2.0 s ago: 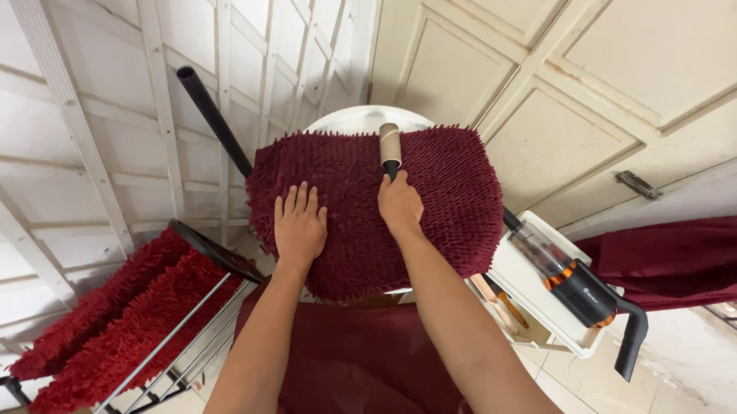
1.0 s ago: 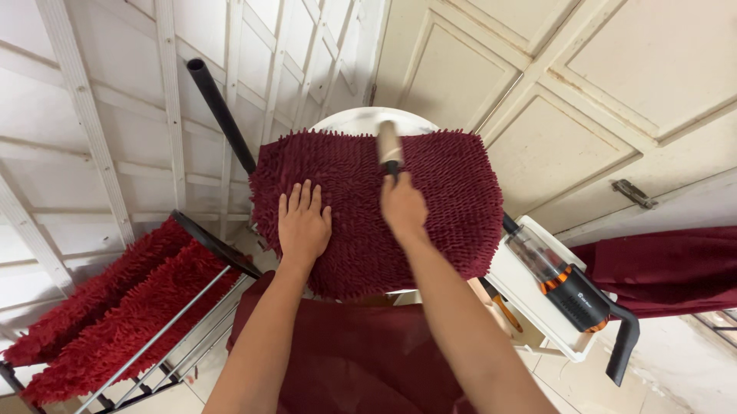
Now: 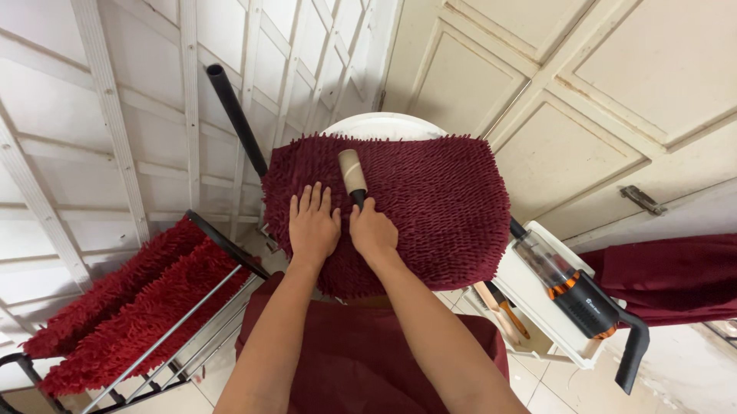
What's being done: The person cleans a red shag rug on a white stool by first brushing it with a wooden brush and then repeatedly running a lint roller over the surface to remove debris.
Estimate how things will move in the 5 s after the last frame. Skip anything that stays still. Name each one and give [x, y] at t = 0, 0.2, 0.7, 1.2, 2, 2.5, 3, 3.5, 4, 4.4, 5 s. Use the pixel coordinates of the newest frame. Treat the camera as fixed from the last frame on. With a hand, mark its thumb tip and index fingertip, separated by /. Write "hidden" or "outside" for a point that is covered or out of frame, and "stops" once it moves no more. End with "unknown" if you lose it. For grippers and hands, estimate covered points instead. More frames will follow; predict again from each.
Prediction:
lint roller with black handle: [354, 177] [364, 177] [357, 179] [391, 175] [392, 182] [429, 180] [417, 179] [356, 190] [382, 192] [357, 195] [359, 200]
right hand: [356, 206]/[368, 212] [367, 207]/[378, 213] [360, 209]/[371, 214] [390, 203]/[401, 208] [396, 211]/[407, 219] [421, 206]/[435, 214] [418, 208]/[432, 211] [360, 220]/[372, 225] [380, 221]/[392, 226] [357, 226]/[371, 231] [360, 233]/[373, 237]

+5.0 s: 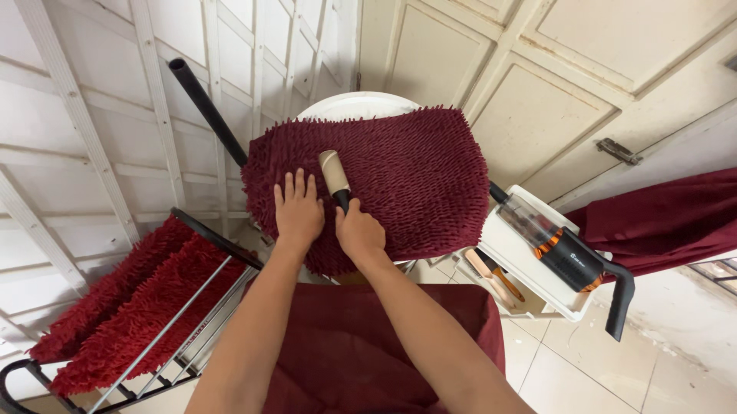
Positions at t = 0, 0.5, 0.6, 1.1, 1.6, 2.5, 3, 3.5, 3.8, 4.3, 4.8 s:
lint roller with black handle: [335, 178] [380, 166] [362, 165] [385, 172] [403, 169] [387, 140] [345, 155] [347, 166] [355, 162] [349, 172] [345, 169]
maroon shag rug: [366, 187] [366, 187] [366, 187] [366, 187] [366, 187] [362, 169] stops
left hand: [319, 201]/[308, 177] [320, 205]/[309, 182] [321, 205]/[310, 182] [320, 206]/[309, 184] [320, 205]/[309, 184] [320, 175]/[309, 155] [316, 188]/[306, 163] [320, 198]/[310, 175] stops
right hand: [338, 210]/[353, 214] [375, 193]/[389, 199] [362, 196]/[377, 199] [386, 200]/[400, 206] [400, 195]/[415, 202] [394, 169]/[412, 157] [359, 184]/[370, 187] [349, 195]/[363, 199] [354, 189]/[366, 197] [352, 200]/[366, 205] [349, 197]/[361, 203]

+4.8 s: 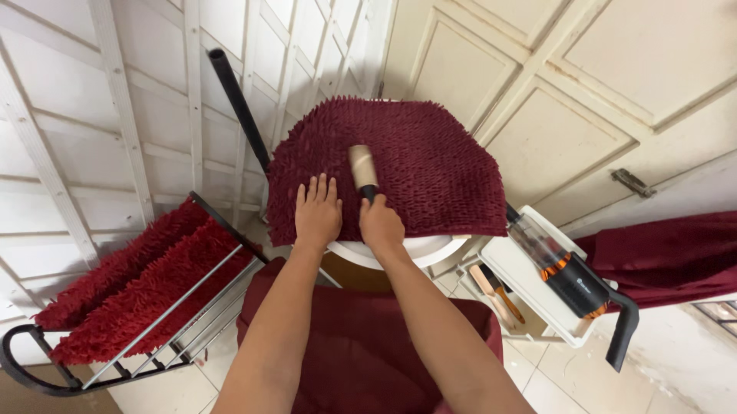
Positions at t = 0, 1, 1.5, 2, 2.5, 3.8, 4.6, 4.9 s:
lint roller with black handle: [364, 173] [384, 176] [401, 173] [405, 176] [391, 172] [375, 175] [349, 191] [354, 188]
right hand: [365, 200]/[376, 207] [385, 200]/[399, 207] [400, 200]/[412, 207] [405, 203]/[419, 208] [396, 199]/[407, 207] [376, 205]/[387, 209] [354, 218]/[365, 224] [357, 215]/[368, 221]

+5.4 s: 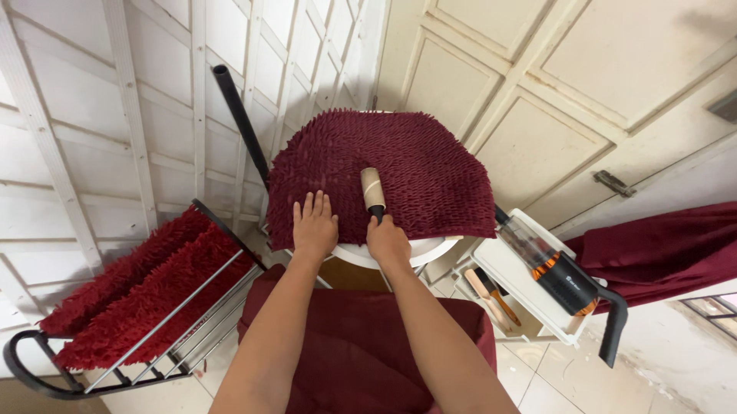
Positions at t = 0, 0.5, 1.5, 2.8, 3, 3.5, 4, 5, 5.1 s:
lint roller with black handle: [373, 193] [380, 193] [398, 189] [421, 166] [420, 164] [362, 182] [350, 190] [354, 194] [357, 194]
right hand: [374, 215]/[382, 223] [381, 217]/[392, 223] [396, 213]/[406, 223] [426, 190]/[437, 188] [425, 187]/[434, 188] [370, 206]/[377, 212] [352, 218]/[360, 226] [351, 221]/[364, 228] [354, 220]/[366, 229]

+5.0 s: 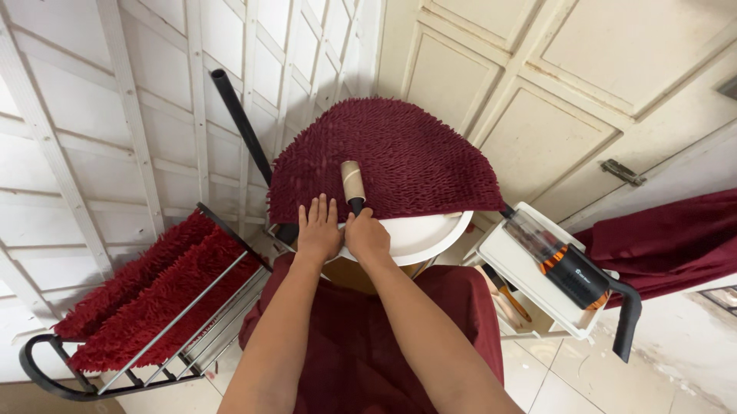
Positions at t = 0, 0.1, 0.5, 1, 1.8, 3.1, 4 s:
lint roller with black handle: [354, 186] [356, 187] [374, 185] [359, 185] [364, 185] [412, 175] [397, 184]
right hand: [351, 213]/[364, 220] [354, 212]/[367, 221] [370, 209]/[383, 217] [361, 213]/[375, 220] [367, 212]/[380, 220] [412, 200]/[424, 206] [396, 207]/[410, 216]

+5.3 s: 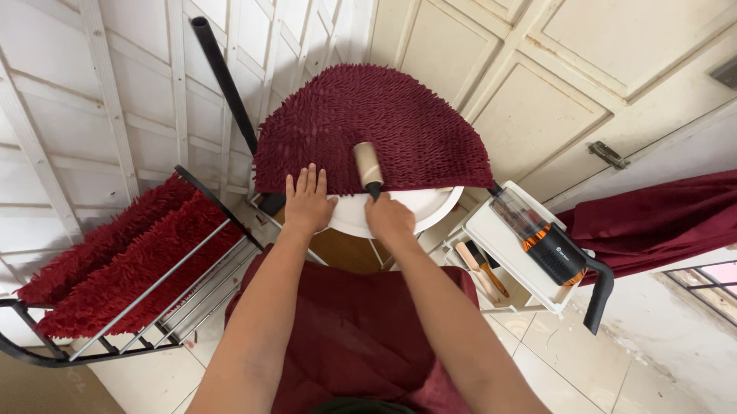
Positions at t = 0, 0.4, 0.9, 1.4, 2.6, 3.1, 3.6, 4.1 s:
lint roller with black handle: [368, 169] [378, 165] [392, 167] [415, 167] [379, 159] [377, 168] [382, 159] [391, 133]
maroon shag rug: [368, 133] [368, 133] [368, 133] [368, 133] [368, 146] [365, 152] [363, 150] [353, 151]
left hand: [334, 197]/[321, 169] [335, 197]/[323, 169] [336, 196]/[324, 168] [329, 193]/[323, 166] [277, 204]/[292, 185] [290, 202]/[289, 182] [293, 176]/[275, 163] [314, 168]/[303, 142]
right hand: [370, 196]/[384, 204] [381, 193]/[395, 203] [394, 194]/[405, 204] [410, 191]/[419, 205] [383, 191]/[397, 189] [381, 199]/[395, 203] [384, 191]/[396, 201] [387, 167]/[393, 179]

